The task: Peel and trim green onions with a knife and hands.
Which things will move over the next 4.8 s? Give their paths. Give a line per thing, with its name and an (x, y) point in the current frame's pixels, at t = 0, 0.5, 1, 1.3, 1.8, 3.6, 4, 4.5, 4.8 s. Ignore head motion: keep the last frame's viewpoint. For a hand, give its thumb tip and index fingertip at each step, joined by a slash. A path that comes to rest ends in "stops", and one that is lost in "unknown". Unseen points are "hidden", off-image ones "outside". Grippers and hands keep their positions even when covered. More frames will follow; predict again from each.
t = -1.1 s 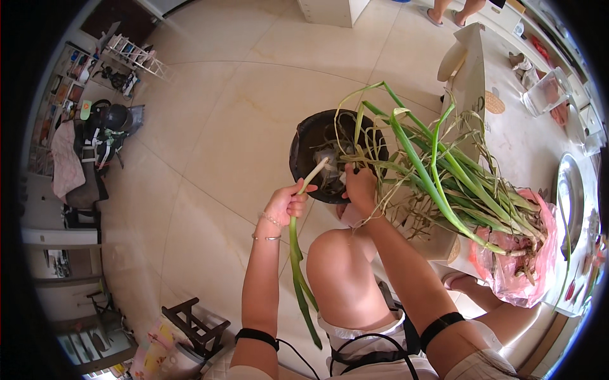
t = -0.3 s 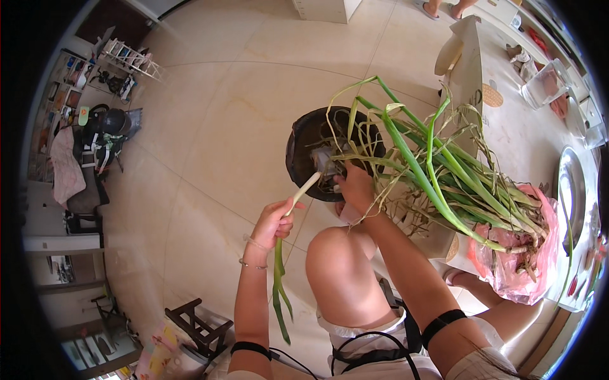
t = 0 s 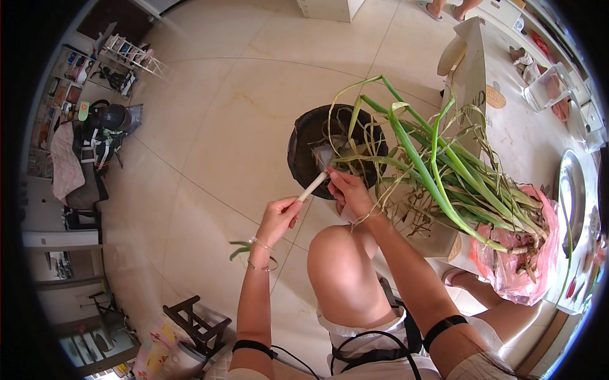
green onion with a peeled white stalk: (306, 193) (306, 193) (317, 188) (322, 192) (156, 262) (574, 254) (592, 230) (565, 224) (566, 216)
small knife with a black handle: (333, 176) (307, 178) (317, 176) (339, 189) hidden (578, 290) (590, 256) (567, 233) (565, 231)
left hand: (300, 201)/(307, 202) (307, 200)/(313, 194) (319, 192)/(319, 182) (321, 197)/(319, 187) (94, 239)/(96, 218) (493, 314)/(483, 256) (441, 309)/(435, 271) (464, 308)/(464, 280) (473, 312)/(475, 290)
right hand: (331, 176)/(327, 170) (325, 185)/(318, 178) (331, 186)/(324, 181) (337, 180)/(331, 180) (329, 187)/(338, 185) (575, 281)/(580, 275) (583, 251)/(579, 253) (564, 233)/(569, 227) (564, 232)/(566, 229)

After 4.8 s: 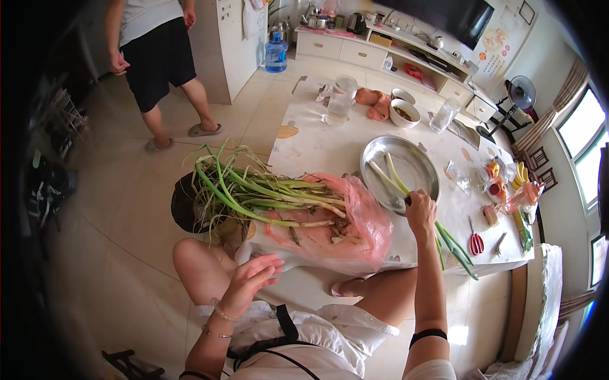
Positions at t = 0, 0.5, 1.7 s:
green onion with a peeled white stalk: (402, 188) (335, 242) (139, 286)
small knife with a black handle: (408, 200) (374, 261) (194, 261)
left hand: (271, 268)/(278, 256) (293, 227)/(294, 198) (188, 260)/(183, 239)
right hand: (408, 202)/(411, 199) (357, 258)/(362, 247) (204, 273)/(184, 235)

